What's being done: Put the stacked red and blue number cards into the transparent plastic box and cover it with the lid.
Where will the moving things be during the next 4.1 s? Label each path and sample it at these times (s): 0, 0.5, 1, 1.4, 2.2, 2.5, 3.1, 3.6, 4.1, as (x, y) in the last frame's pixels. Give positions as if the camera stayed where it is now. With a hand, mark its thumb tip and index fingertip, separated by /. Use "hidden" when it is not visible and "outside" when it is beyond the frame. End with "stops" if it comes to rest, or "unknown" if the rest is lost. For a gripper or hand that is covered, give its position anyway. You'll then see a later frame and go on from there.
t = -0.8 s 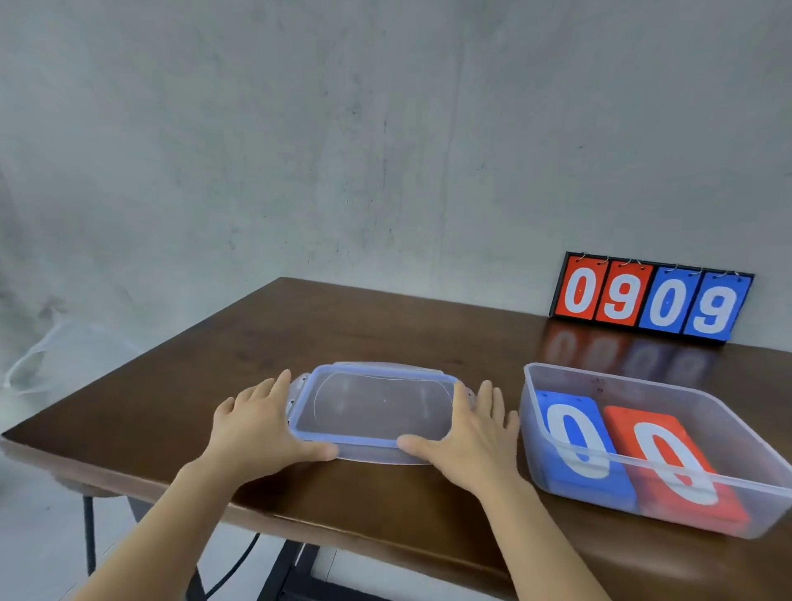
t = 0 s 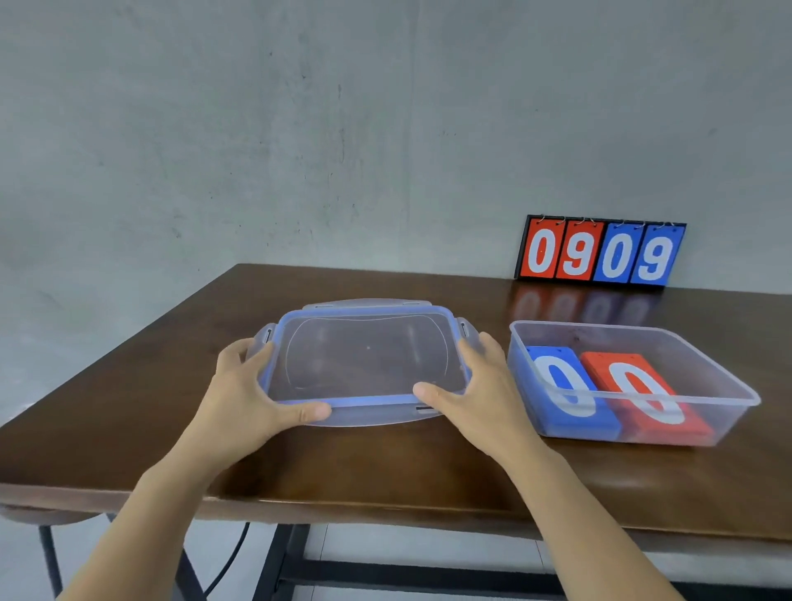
clear plastic lid with blue rim: (366, 357) (583, 320) (668, 340) (658, 352) (639, 354) (636, 358) (640, 360) (648, 358) (676, 357)
transparent plastic box holding number cards: (626, 384) (626, 384) (626, 384) (626, 384) (626, 384) (626, 384) (626, 384) (639, 390) (681, 384)
left hand: (329, 409)/(271, 337) (548, 374)/(459, 298) (622, 362)/(535, 318) (549, 341)/(503, 330) (519, 343)/(505, 335) (522, 349)/(505, 339) (532, 351)/(503, 328) (551, 358)/(531, 329) (590, 325)/(579, 294)
right hand: (414, 383)/(454, 326) (632, 353)/(667, 288) (713, 361)/(710, 329) (733, 357)/(742, 339) (714, 356)/(721, 370) (712, 360)/(718, 373) (717, 359)/(721, 368) (704, 375)/(724, 348) (697, 373)/(689, 329)

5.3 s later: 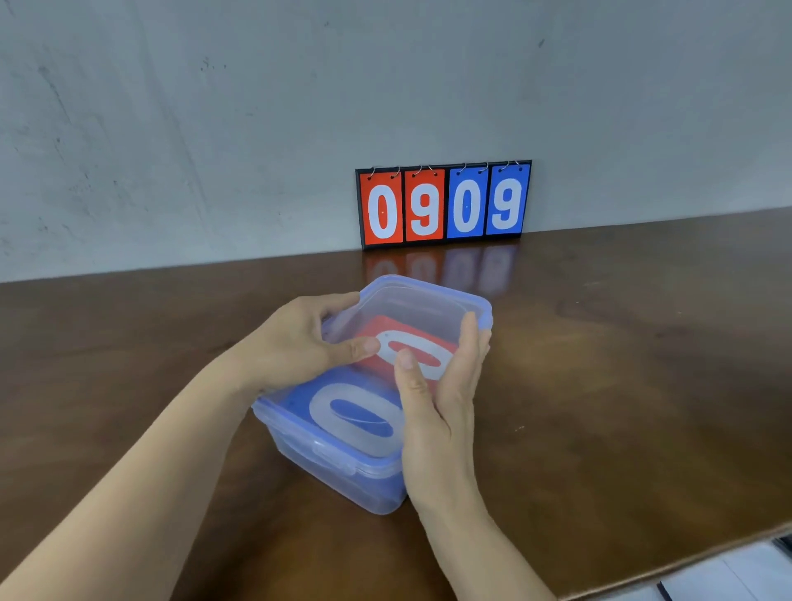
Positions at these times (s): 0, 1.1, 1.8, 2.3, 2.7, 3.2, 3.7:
clear plastic lid with blue rim: (381, 366) (375, 355) (359, 337) (336, 319) (285, 265) (265, 234) (263, 232)
transparent plastic box holding number cards: (379, 397) (378, 392) (370, 373) (344, 353) (290, 290) (269, 255) (266, 252)
left hand: (380, 346)/(386, 321) (341, 312)/(328, 290) (338, 391)/(326, 372) (305, 377)/(301, 321) (264, 304)/(267, 285) (254, 269)/(259, 261) (257, 267)/(257, 237)
right hand: (397, 348)/(468, 299) (435, 340)/(475, 321) (441, 362)/(435, 336) (391, 349)/(380, 300) (337, 288)/(333, 257) (319, 255)/(316, 229) (317, 261)/(319, 229)

